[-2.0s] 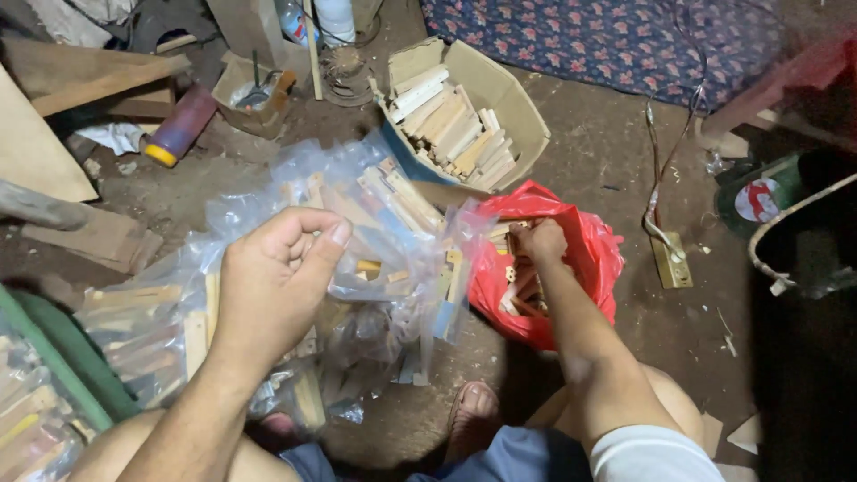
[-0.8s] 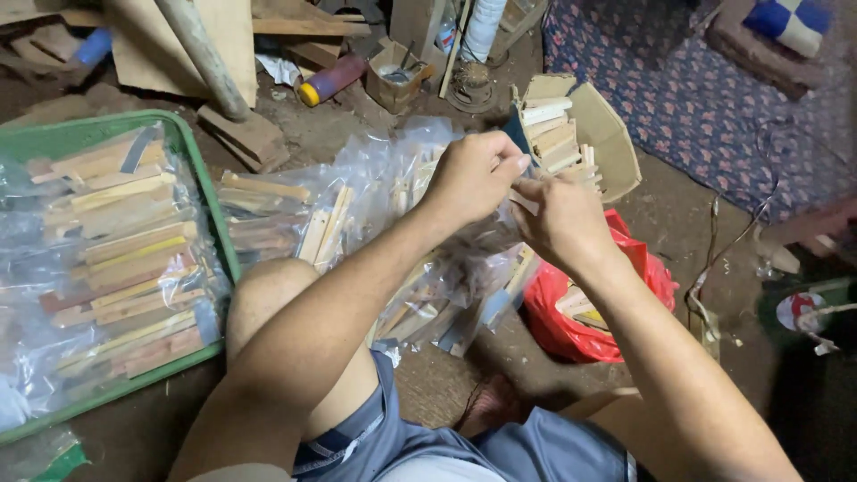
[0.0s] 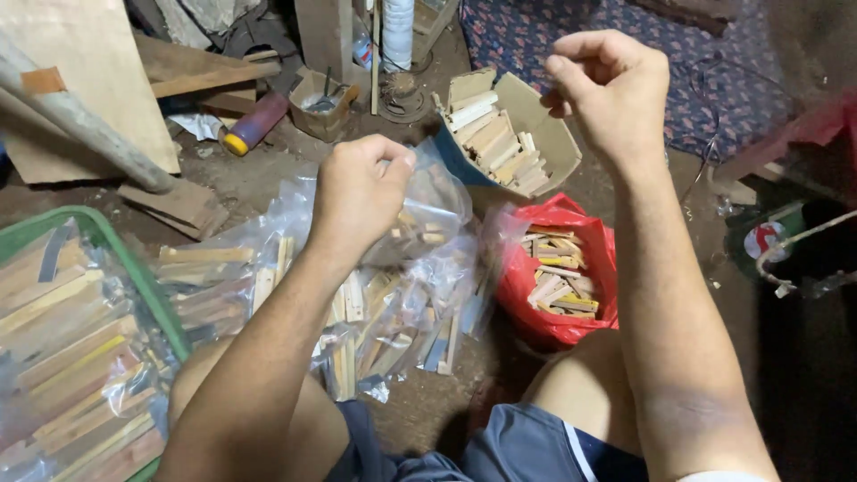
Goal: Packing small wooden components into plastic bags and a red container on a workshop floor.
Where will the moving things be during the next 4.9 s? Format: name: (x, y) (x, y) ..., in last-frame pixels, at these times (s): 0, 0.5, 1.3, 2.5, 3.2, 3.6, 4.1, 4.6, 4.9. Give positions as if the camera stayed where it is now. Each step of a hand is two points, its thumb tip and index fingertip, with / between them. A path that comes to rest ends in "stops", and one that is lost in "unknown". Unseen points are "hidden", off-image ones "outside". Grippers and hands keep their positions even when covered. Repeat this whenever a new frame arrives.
clear plastic bag of wooden parts: (422, 214) (439, 172) (423, 181) (427, 186) (422, 184) (421, 179) (405, 193) (409, 206) (395, 197)
pale wooden stick: hidden hidden hidden hidden hidden (543, 63) (457, 145) hidden hidden
left hand: (407, 162)/(415, 157) (419, 140)/(426, 140) (414, 130)/(413, 141) (418, 142)/(425, 141) (408, 142)/(415, 140) (415, 134)/(414, 142) (389, 135)/(399, 141) (415, 144)/(421, 143) (385, 133)/(391, 131)
right hand: (552, 60)/(555, 46) (476, 142)/(490, 160) (583, 33)/(589, 33) (448, 137)/(444, 128) (480, 170)/(492, 176) (568, 83)/(561, 88) (497, 169)/(509, 166) (429, 184)/(432, 183) (406, 145)/(411, 138)

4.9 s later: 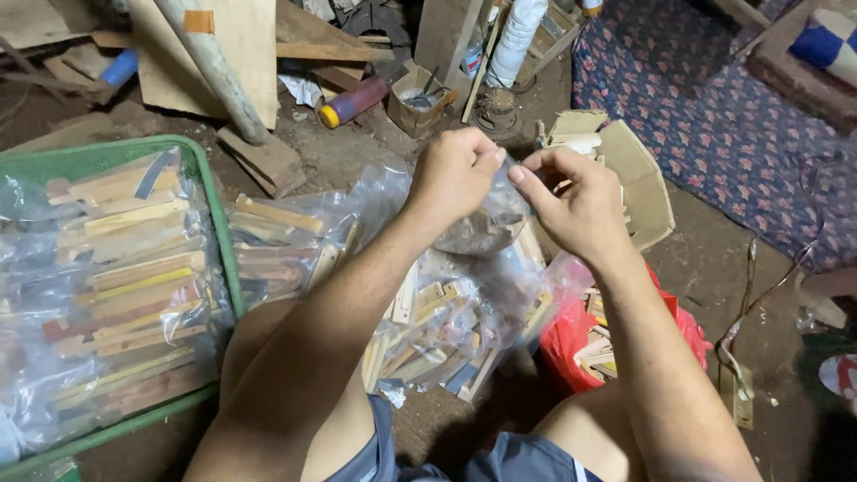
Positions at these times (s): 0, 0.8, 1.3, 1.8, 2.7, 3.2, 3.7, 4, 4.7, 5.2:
clear plastic bag of wooden parts: (485, 221) (493, 228) (589, 182) (458, 115) (141, 248) outside outside outside hidden hidden
left hand: (495, 155)/(501, 154) (516, 145)/(512, 149) (555, 280)/(551, 233) (491, 191)/(471, 154) outside outside outside outside (359, 251)/(350, 223) (494, 285)/(487, 254)
right hand: (515, 174)/(522, 167) (538, 214)/(556, 206) (747, 91)/(790, 39) (473, 237)/(478, 232) (256, 265)/(268, 262) (118, 278)/(152, 281) outside (9, 413)/(26, 388) (491, 263)/(491, 269) (579, 300)/(592, 281)

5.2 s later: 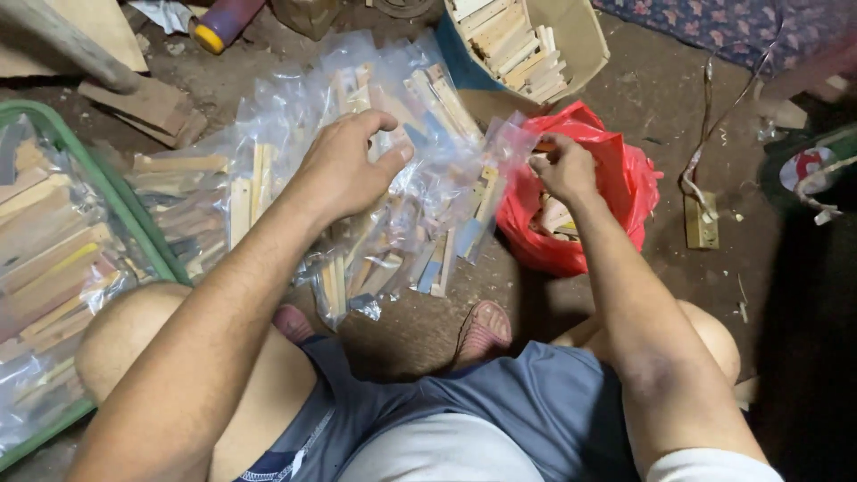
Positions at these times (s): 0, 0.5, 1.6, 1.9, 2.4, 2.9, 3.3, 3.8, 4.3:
clear plastic bag of wooden parts with a greenish slat: (485, 201) (496, 193) (456, 218) (423, 188) (413, 164) (416, 166) (406, 150) (421, 111) (407, 98)
left hand: (403, 155)/(392, 126) (405, 165)/(395, 150) (456, 179)/(456, 175) (423, 158)/(420, 155) (411, 161)/(404, 164) (402, 83)/(364, 96) (396, 111)/(376, 90) (383, 71)/(391, 80) (381, 57)/(383, 66)
right hand: (528, 163)/(538, 140) (519, 176)/(525, 173) (483, 185)/(504, 163) (454, 155)/(456, 111) (457, 72)/(482, 72) (421, 99)/(433, 44) (458, 102)/(458, 34) (471, 57)/(477, 53) (589, 175)/(592, 179)

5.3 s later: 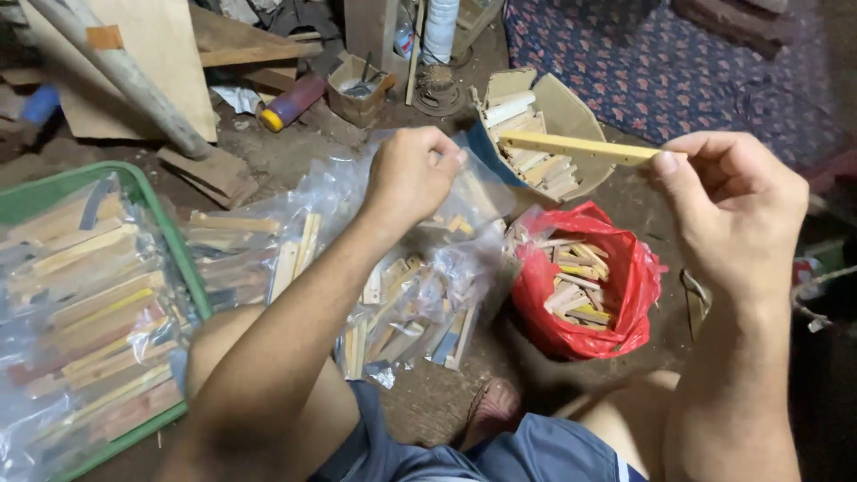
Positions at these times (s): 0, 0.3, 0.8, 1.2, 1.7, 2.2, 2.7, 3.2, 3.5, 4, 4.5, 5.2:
clear plastic bag of wooden parts with a greenish slat: (455, 208) (443, 216) (455, 242) (460, 226) (467, 202) (463, 193) (446, 205) (439, 220) (441, 215) (438, 194) (433, 190) (427, 184)
yellow wooden strip with holes: (589, 149) (541, 178) (479, 207) hidden hidden hidden hidden hidden hidden hidden hidden hidden
long thin pale wooden strip: hidden hidden hidden hidden hidden hidden (662, 159) (463, 187) hidden hidden hidden hidden
left hand: (460, 155)/(459, 163) (451, 155)/(452, 166) (474, 177)/(480, 178) (462, 169)/(468, 169) (454, 153)/(455, 162) (445, 150)/(442, 158) (443, 152)/(445, 149) (448, 152)/(456, 151) (447, 156)/(452, 151) (417, 152)/(423, 147) (410, 148)/(418, 146) (404, 139)/(409, 137)
right hand: (664, 151)/(670, 151) (595, 183)/(610, 167) (476, 218)/(478, 207) (504, 193)/(498, 190) (589, 281)/(597, 288) (585, 272)/(590, 278) (730, 155)/(732, 156) (461, 187)/(457, 177) (476, 183)/(455, 168) (496, 135)/(490, 119) (567, 170)/(567, 164) (503, 181)/(528, 170)

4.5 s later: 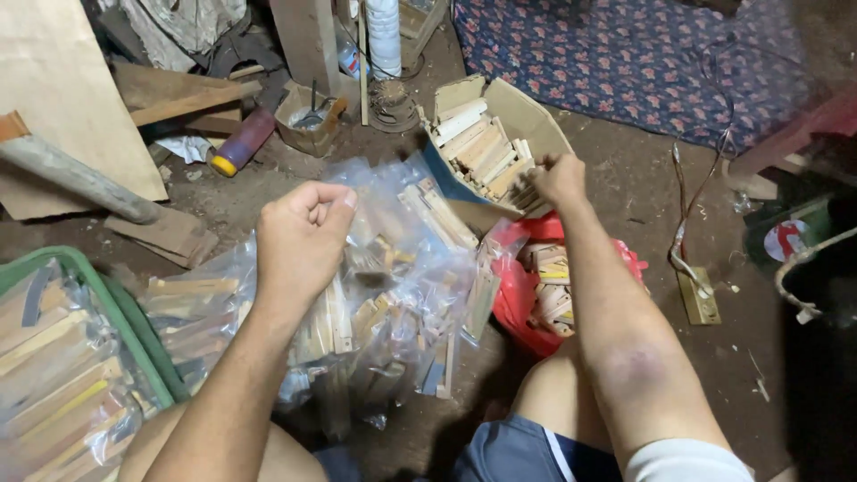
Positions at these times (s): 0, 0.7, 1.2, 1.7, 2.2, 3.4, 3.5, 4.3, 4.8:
clear plastic bag of wooden parts with a greenish slat: (378, 241) (371, 236) (375, 230) (374, 230) (373, 246) (383, 223) (383, 221) (375, 229) (373, 255)
short wooden stick: hidden hidden hidden (530, 133) (389, 215) hidden hidden hidden hidden
pale wooden strip with a hole: hidden hidden hidden hidden hidden hidden hidden (509, 106) (369, 214)
left hand: (345, 202)/(354, 197) (337, 194)/(343, 189) (337, 192)/(344, 187) (347, 183)/(352, 178) (365, 181)/(373, 190) (348, 193)/(357, 189) (347, 193)/(356, 189) (349, 182)/(358, 190) (354, 191)/(360, 183)
right hand: (534, 171)/(534, 165) (471, 192)/(496, 176) (461, 179)/(483, 169) (529, 156)/(538, 159) (417, 217)/(410, 205) (472, 174)/(487, 167) (467, 179)/(482, 169) (546, 42)/(540, 67) (370, 220)/(363, 196)

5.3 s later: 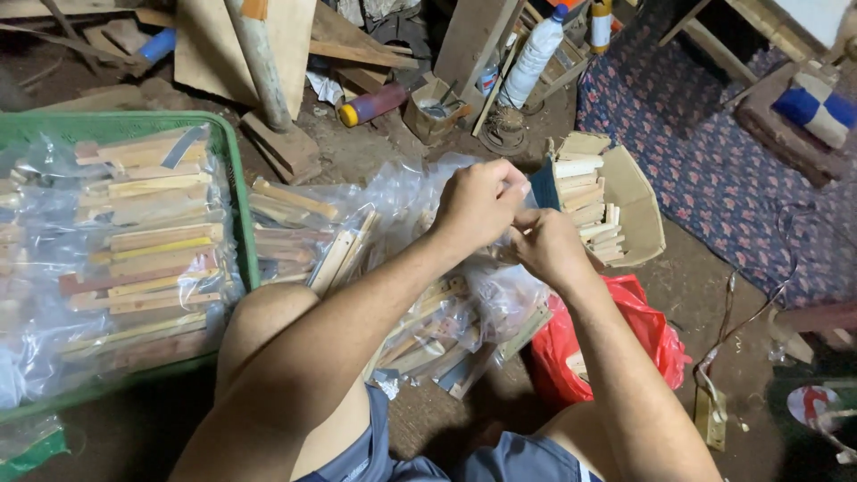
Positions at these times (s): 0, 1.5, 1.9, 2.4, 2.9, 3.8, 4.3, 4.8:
clear plastic bag of wooden parts with a greenish slat: (498, 248) (537, 155) (490, 148) (470, 161) (466, 185) (412, 230) (372, 200) (309, 211)
left hand: (520, 189)/(525, 189) (544, 174)/(541, 176) (505, 132)/(506, 148) (502, 147)/(488, 135) (493, 158)/(477, 132) (419, 170)/(441, 179) (287, 86)/(342, 92) (320, 195)/(290, 126)
right hand: (501, 230)/(500, 238) (514, 233)/(530, 208) (494, 238)/(499, 202) (464, 257)/(474, 255) (452, 275)/(456, 259) (457, 175)/(458, 172) (369, 281)/(387, 280) (327, 305)/(336, 299)

